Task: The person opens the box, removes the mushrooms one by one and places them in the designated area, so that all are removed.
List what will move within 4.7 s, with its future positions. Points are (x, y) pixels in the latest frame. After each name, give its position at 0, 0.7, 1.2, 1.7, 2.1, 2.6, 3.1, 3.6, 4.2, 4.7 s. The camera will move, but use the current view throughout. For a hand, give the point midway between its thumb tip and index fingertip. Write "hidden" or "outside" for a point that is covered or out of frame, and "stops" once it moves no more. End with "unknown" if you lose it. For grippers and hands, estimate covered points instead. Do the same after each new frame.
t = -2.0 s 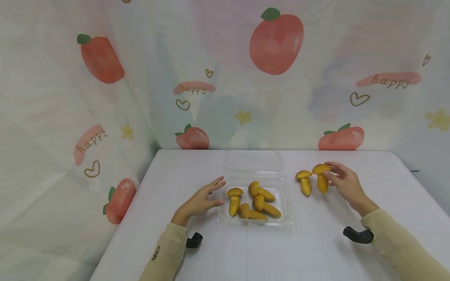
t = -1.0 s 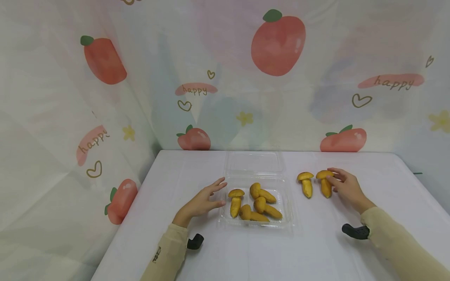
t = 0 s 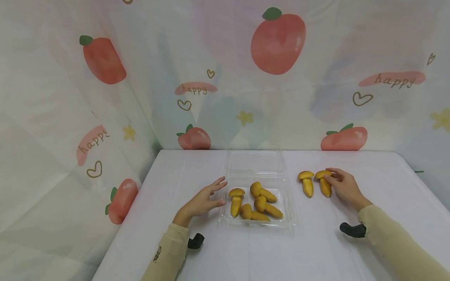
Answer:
right hand: (332, 172) (331, 172) (333, 172) (338, 169) (345, 165) (343, 161) (327, 164) (308, 170) (291, 180) (281, 187)

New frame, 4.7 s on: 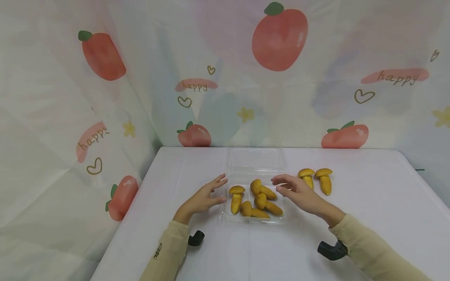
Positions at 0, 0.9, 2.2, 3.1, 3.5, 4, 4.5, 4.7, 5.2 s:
yellow toy mushroom: (268, 205) (268, 205) (269, 205) (270, 195) (272, 190) (283, 185) (295, 181) (299, 179) (310, 176)
right hand: (281, 184) (270, 196) (270, 201) (272, 188) (276, 182) (287, 176) (298, 172) (302, 171) (314, 168)

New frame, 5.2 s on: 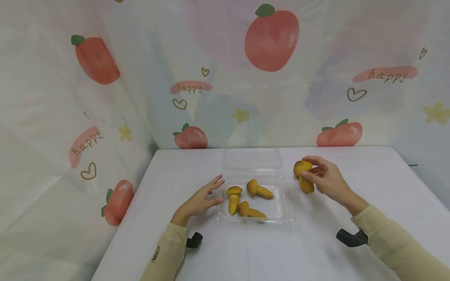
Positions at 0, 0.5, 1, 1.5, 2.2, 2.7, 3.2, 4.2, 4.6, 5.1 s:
yellow toy mushroom: (305, 175) (312, 172) (322, 170) (330, 170) (338, 172) (342, 176) (339, 178) stops
right hand: (309, 166) (315, 163) (326, 161) (335, 160) (343, 161) (347, 165) (344, 167) stops

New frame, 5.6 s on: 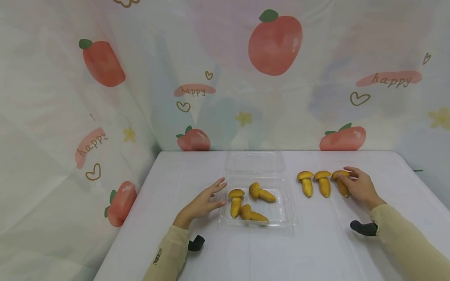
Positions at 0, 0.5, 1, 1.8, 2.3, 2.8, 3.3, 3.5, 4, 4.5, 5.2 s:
right hand: (348, 170) (357, 167) (353, 160) (323, 166) (306, 172) (292, 176) (279, 180) (277, 180) (269, 182) (265, 184) (263, 187)

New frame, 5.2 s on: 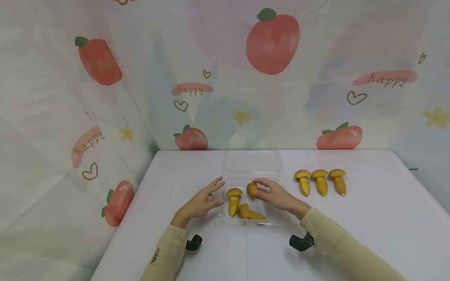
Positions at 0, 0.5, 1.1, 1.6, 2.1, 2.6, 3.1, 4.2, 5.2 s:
yellow toy mushroom: (256, 191) (255, 193) (254, 196) (255, 197) (255, 194) (256, 193) (259, 192) (273, 187) (296, 182)
right hand: (260, 186) (258, 190) (257, 192) (257, 193) (258, 190) (261, 188) (263, 188) (277, 183) (299, 178)

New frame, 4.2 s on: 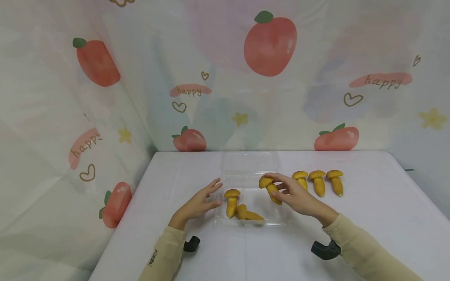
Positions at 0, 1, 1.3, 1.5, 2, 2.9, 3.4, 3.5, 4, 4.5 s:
yellow toy mushroom: (271, 188) (294, 182) (300, 182) (302, 182) (310, 181) (329, 177) (336, 176) (338, 176) (347, 176) (352, 176)
right hand: (275, 184) (297, 179) (303, 178) (305, 178) (313, 177) (333, 171) (340, 171) (342, 171) (352, 170) (357, 170)

